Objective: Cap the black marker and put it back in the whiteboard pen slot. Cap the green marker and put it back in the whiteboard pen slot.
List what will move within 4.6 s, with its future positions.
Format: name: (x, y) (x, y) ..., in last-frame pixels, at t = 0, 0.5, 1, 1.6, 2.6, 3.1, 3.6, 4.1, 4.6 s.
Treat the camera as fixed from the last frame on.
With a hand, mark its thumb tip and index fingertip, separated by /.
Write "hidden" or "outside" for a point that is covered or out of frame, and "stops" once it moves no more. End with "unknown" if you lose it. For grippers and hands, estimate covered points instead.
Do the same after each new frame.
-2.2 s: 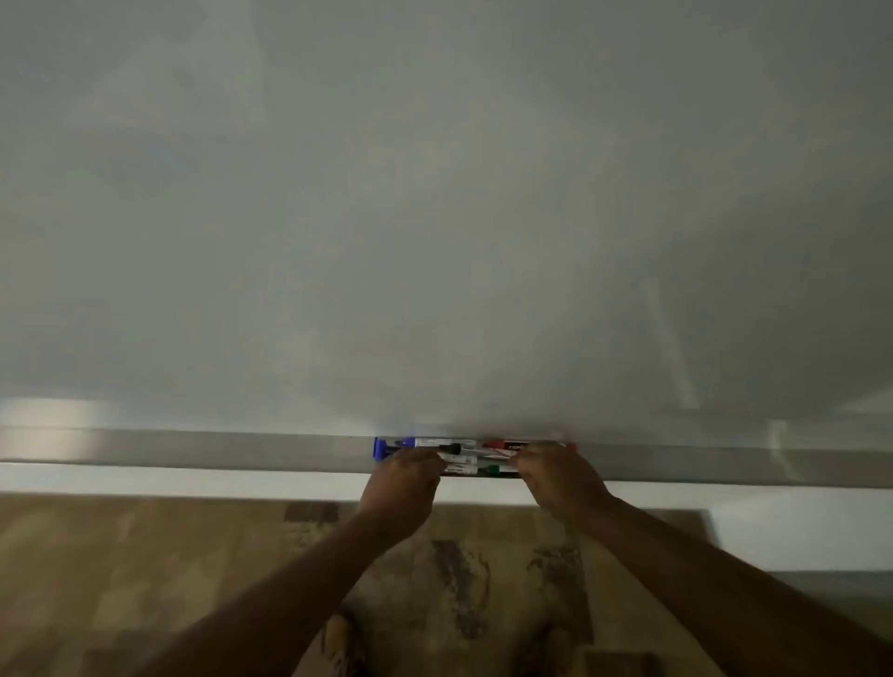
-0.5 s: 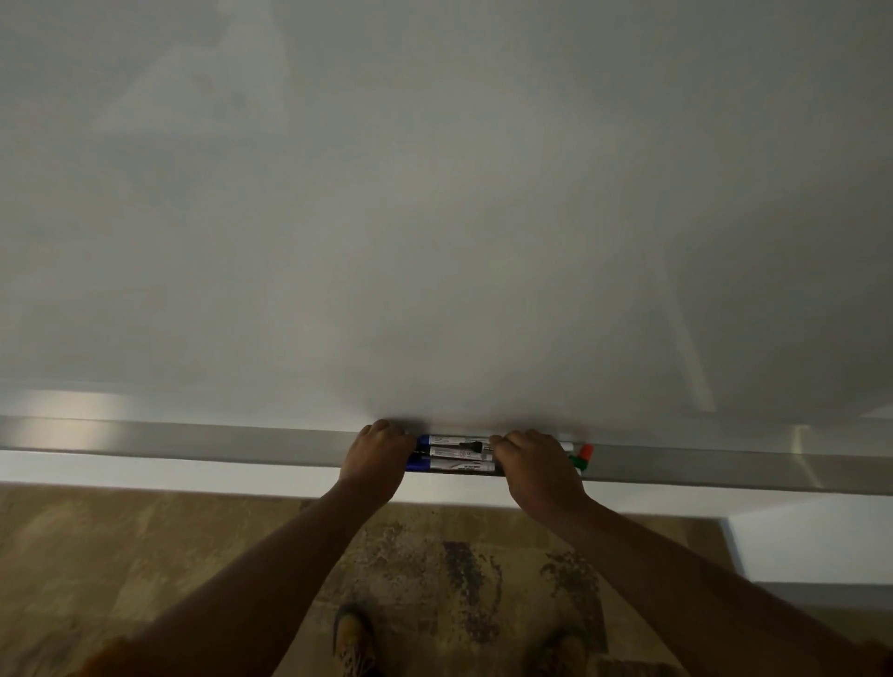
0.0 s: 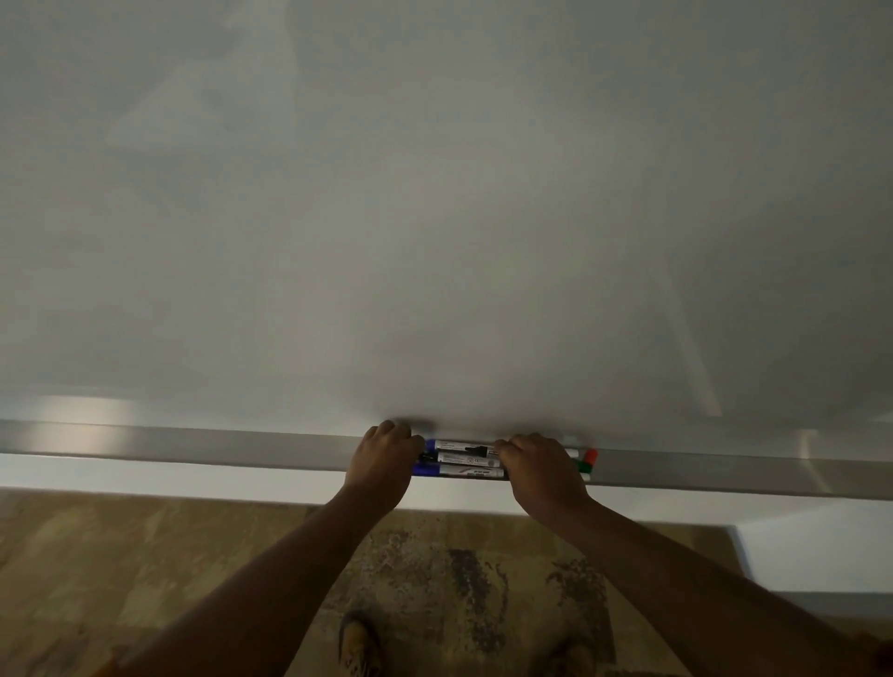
black whiteboard marker: (494, 451) (498, 440) (501, 452) hidden (502, 450) (499, 461) (575, 450) (580, 448) (593, 453)
black marker cap: hidden (445, 436) (475, 445) (487, 441) (471, 444) (467, 456) (544, 448) (544, 451) (547, 457)
green whiteboard marker: (538, 464) (538, 464) (538, 464) (538, 464) (538, 464) (538, 464) (538, 464) (582, 459) (590, 458)
left hand: (413, 456)/(422, 442) (433, 442)/(446, 429) (468, 454)/(477, 439) (483, 445)/(485, 434) (460, 437)/(469, 445) (447, 456)/(456, 454) (494, 471)/(498, 470) (525, 471)/(526, 471) (525, 469)/(534, 471)
right hand: (525, 476)/(505, 460) (518, 464)/(495, 432) (507, 464)/(499, 451) (471, 455)/(494, 458) (500, 443)/(499, 448) (523, 465)/(508, 453) (614, 491)/(593, 478) (615, 494)/(596, 477) (614, 483)/(588, 468)

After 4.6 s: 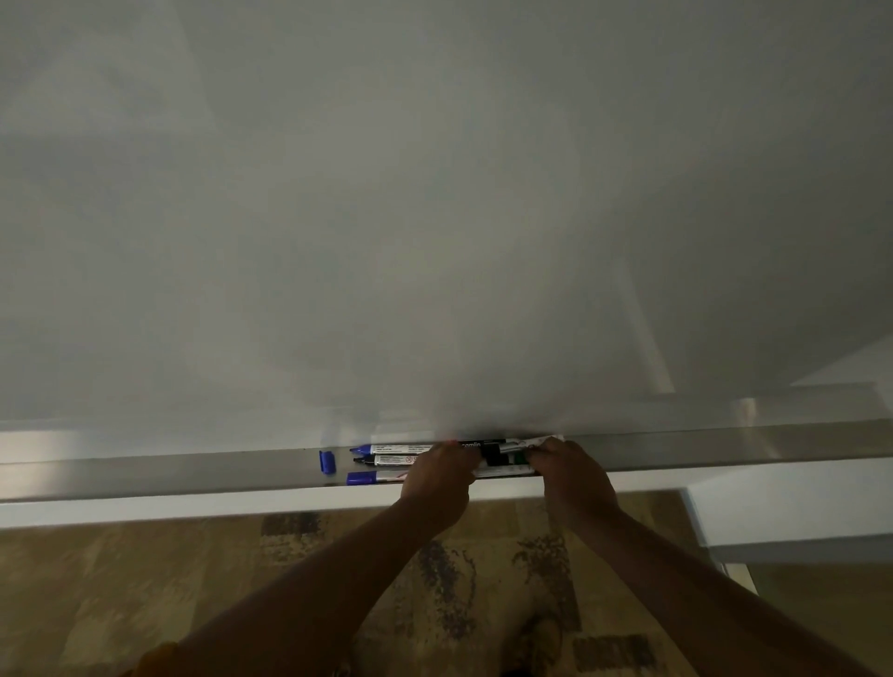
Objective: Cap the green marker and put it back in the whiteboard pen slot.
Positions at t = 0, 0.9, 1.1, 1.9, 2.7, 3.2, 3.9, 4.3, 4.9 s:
green whiteboard marker: (502, 470) (487, 469) (482, 461) (467, 449) (422, 453) (458, 459) (457, 458) (473, 469) (508, 469)
green marker cap: (518, 458) hidden hidden hidden (449, 455) (418, 457) (420, 464) (438, 473) (481, 473)
left hand: (465, 469)/(474, 470) (458, 473)/(468, 462) (452, 470)/(461, 458) (433, 462)/(451, 452) (404, 465)/(404, 457) (407, 457)/(407, 449) (413, 468)/(419, 461) (428, 474)/(435, 468) (401, 475)/(413, 478)
right hand: (555, 474)/(530, 460) (497, 475)/(499, 462) (474, 477)/(475, 459) (447, 471)/(442, 462) (482, 464)/(471, 456) (468, 468)/(440, 446) (450, 466)/(443, 456) (475, 477)/(461, 459) (524, 478)/(511, 469)

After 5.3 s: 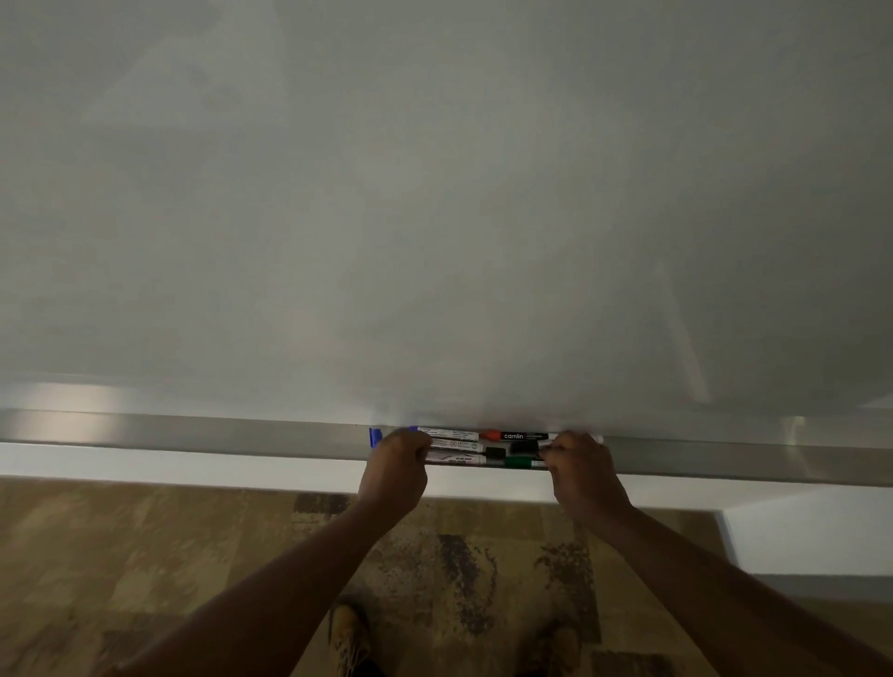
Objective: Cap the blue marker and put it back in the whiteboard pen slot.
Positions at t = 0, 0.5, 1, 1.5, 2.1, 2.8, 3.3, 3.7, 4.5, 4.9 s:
green whiteboard marker: (540, 462) (563, 464) stops
blue whiteboard marker: (440, 433) (383, 422) (355, 413) (345, 399) (328, 400) (360, 443) (383, 508) (407, 517) (391, 516) (419, 484)
blue marker cap: (375, 438) hidden hidden hidden hidden (374, 436) (406, 437) (424, 437) (427, 441) (427, 453)
left hand: (414, 453)/(428, 454) (389, 447)/(410, 431) (396, 445)/(415, 436) (401, 442)/(406, 441) (391, 446)/(406, 437) (373, 436)/(374, 441) (396, 444)/(408, 427) (420, 441)/(434, 424) (437, 457)/(440, 441) (424, 458)/(433, 446)
right hand: (559, 479)/(541, 464) (481, 459)/(463, 442) (475, 470)/(464, 464) (478, 474)/(467, 466) (459, 457)/(451, 444) (485, 463)/(475, 459) (490, 456)/(481, 451) (490, 455)/(481, 449) (478, 455)/(464, 443) (485, 462)/(463, 445)

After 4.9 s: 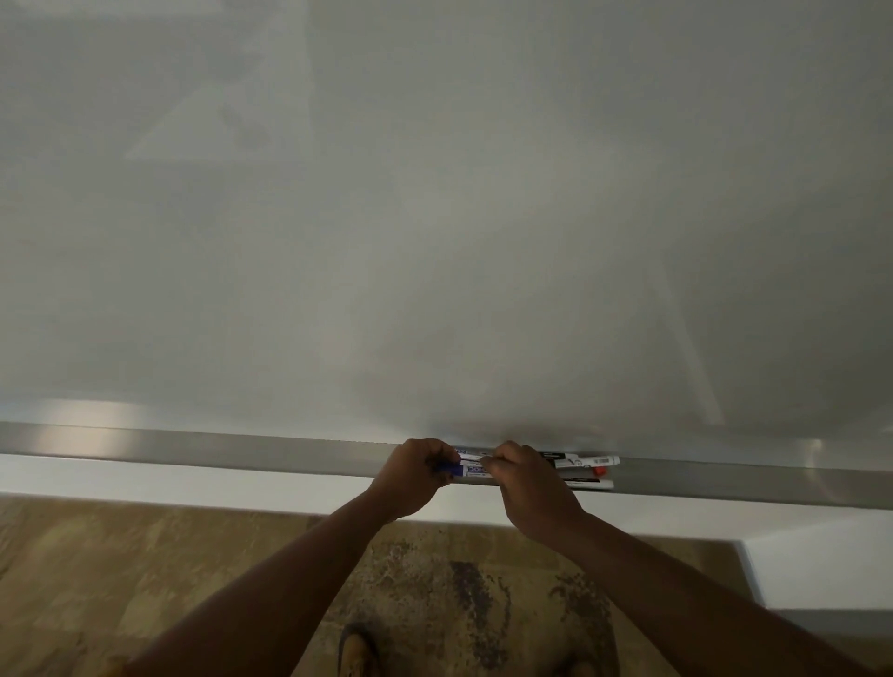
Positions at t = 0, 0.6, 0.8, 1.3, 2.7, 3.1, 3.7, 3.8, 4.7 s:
blue whiteboard marker: (479, 470) (450, 461) (450, 460) (458, 459) (482, 455) (497, 458) stops
blue marker cap: (449, 470) (427, 474) (425, 471) (431, 471) (438, 445) (447, 447) (457, 456) stops
left hand: (445, 476)/(454, 464) (421, 469)/(429, 465) (408, 462)/(418, 461) (412, 455)/(423, 451) (433, 455)/(438, 446) (438, 432)/(444, 456) (449, 441)/(454, 453) (446, 442)/(456, 453) (446, 457)/(450, 459)
right hand: (505, 481)/(483, 463) (487, 491)/(470, 489) (495, 484)/(479, 484) (503, 473)/(485, 468) (497, 467)/(481, 453) (499, 459)/(488, 449) (493, 463)/(484, 447) (494, 463)/(488, 451) (502, 465)/(494, 458)

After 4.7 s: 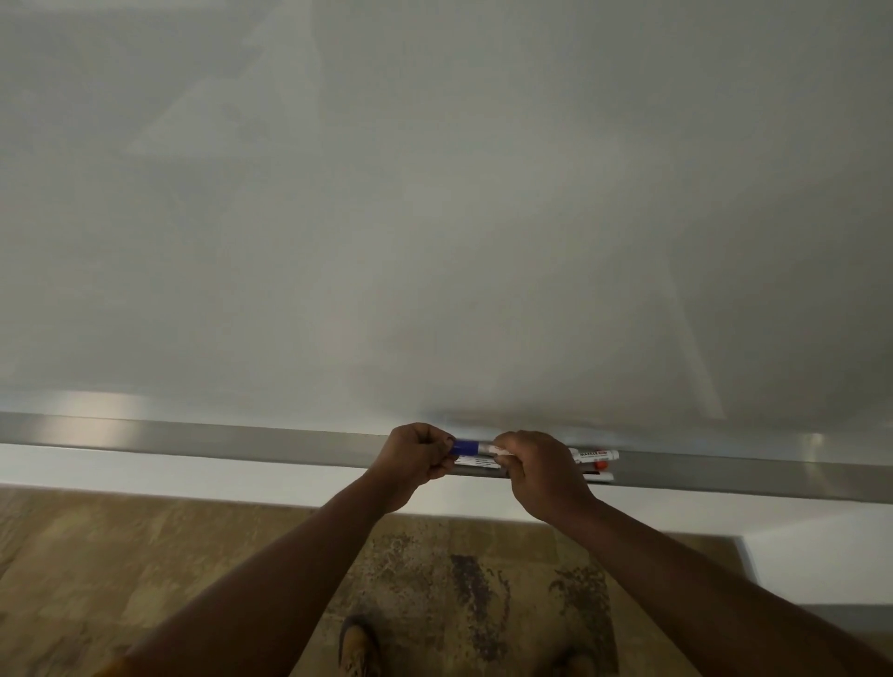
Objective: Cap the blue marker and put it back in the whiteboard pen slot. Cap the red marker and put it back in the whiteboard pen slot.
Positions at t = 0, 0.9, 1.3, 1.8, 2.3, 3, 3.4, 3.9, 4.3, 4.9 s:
blue whiteboard marker: (493, 449) (455, 456) (453, 458) (467, 462) stops
blue marker cap: (463, 447) (426, 456) (423, 461) hidden hidden hidden hidden (433, 463) stops
black whiteboard marker: (464, 445) (464, 445) (464, 445) (464, 445) (466, 449) (468, 452) (484, 448) (555, 451) (577, 449) (576, 448)
left hand: (446, 449)/(450, 450) (409, 460)/(417, 459) (404, 456)/(412, 458) (433, 454)/(434, 443) (435, 450)/(437, 444) (428, 452)/(430, 453) (441, 451)/(437, 453) (492, 459)/(494, 456) (528, 453)/(522, 453) (520, 462)/(529, 461)
right hand: (502, 457)/(494, 450) (502, 477)/(480, 469) (507, 486)/(486, 484) (507, 471)/(489, 462) (504, 466)/(492, 461) (505, 465)/(493, 462) (526, 473)/(514, 468) (600, 477)/(578, 454) (626, 479)/(606, 460) (624, 478)/(601, 455)

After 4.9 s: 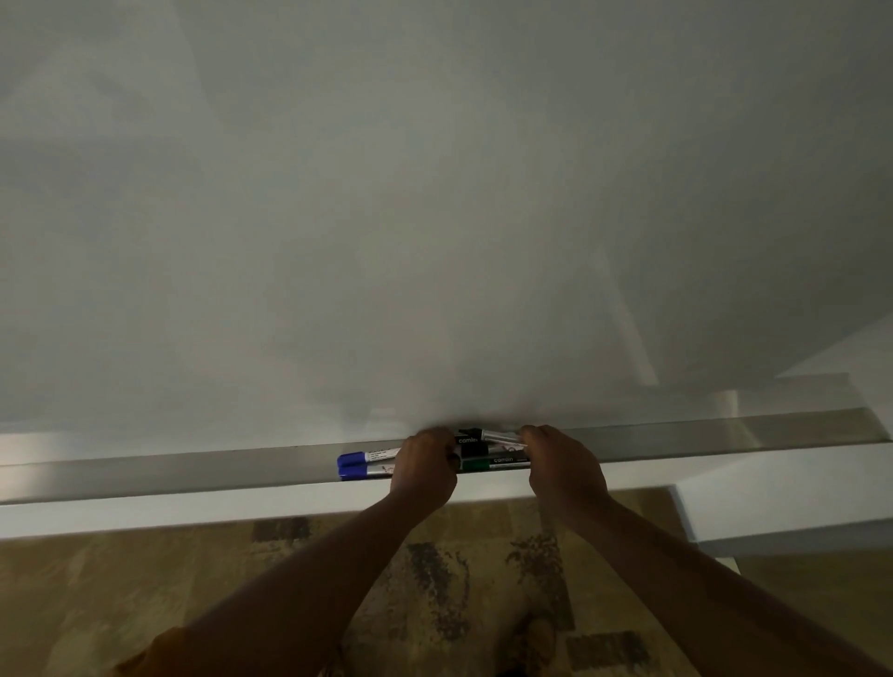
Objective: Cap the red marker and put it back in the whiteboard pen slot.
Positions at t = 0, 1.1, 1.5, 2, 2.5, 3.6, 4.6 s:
black whiteboard marker: (502, 436) (456, 443) (446, 449) (427, 439) (429, 436) (403, 451) (379, 446)
black marker cap: hidden (407, 443) (406, 450) (393, 440) (395, 438) (357, 450) (343, 448)
left hand: (449, 457)/(458, 455) (395, 451)/(398, 443) (402, 446)/(411, 453) (392, 401)/(378, 455) (385, 409)/(381, 454) (351, 424)/(352, 464) (336, 445)/(335, 454)
right hand: (550, 461)/(527, 439) (502, 461)/(473, 440) (442, 454)/(436, 445) (430, 444)/(423, 436) (433, 444)/(426, 433) (445, 458)/(431, 445) (471, 466)/(465, 478)

